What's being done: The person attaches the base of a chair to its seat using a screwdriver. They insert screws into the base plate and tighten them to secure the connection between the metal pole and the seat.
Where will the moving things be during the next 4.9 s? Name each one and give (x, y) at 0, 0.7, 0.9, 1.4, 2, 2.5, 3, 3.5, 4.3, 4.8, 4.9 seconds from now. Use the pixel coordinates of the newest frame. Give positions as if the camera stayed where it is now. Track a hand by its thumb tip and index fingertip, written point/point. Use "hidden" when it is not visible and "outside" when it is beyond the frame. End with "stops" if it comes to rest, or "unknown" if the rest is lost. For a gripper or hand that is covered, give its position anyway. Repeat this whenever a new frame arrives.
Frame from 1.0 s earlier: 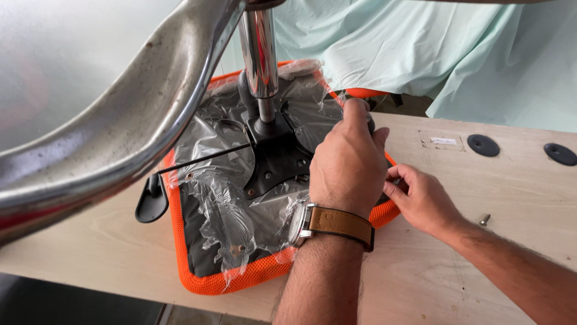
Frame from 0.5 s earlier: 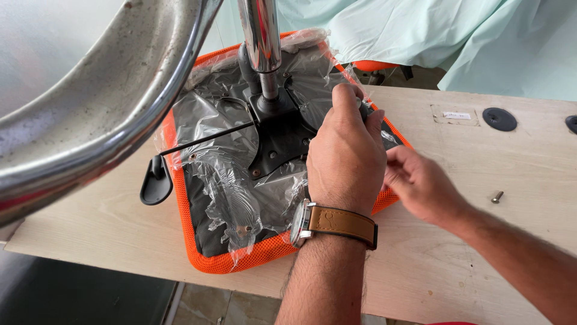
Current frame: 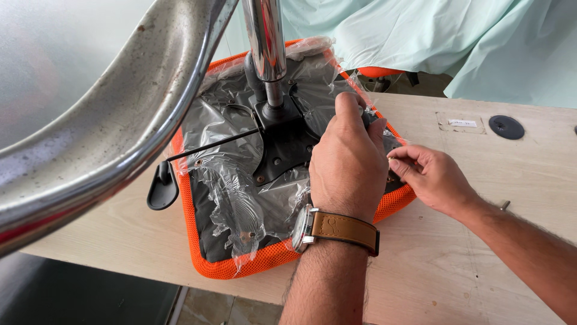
dark-handled screwdriver: (369, 117) (368, 113) (367, 113) (398, 91) (418, 85) hidden hidden hidden hidden hidden hidden
left hand: (379, 122)/(356, 112) (380, 114)/(358, 102) (378, 113)/(357, 100) (414, 91)/(388, 82) (434, 91)/(409, 76) (442, 65)/(437, 46) (461, 78)/(455, 62) (442, 72)/(428, 68) (442, 72)/(434, 41) (462, 83)/(447, 66) (448, 81)/(418, 83)
right hand: (394, 162)/(389, 160) (391, 174)/(389, 163) (391, 176)/(390, 166) (392, 178)/(392, 171) (388, 179)/(394, 174) (387, 179)/(392, 176) (387, 181)/(389, 174) stops

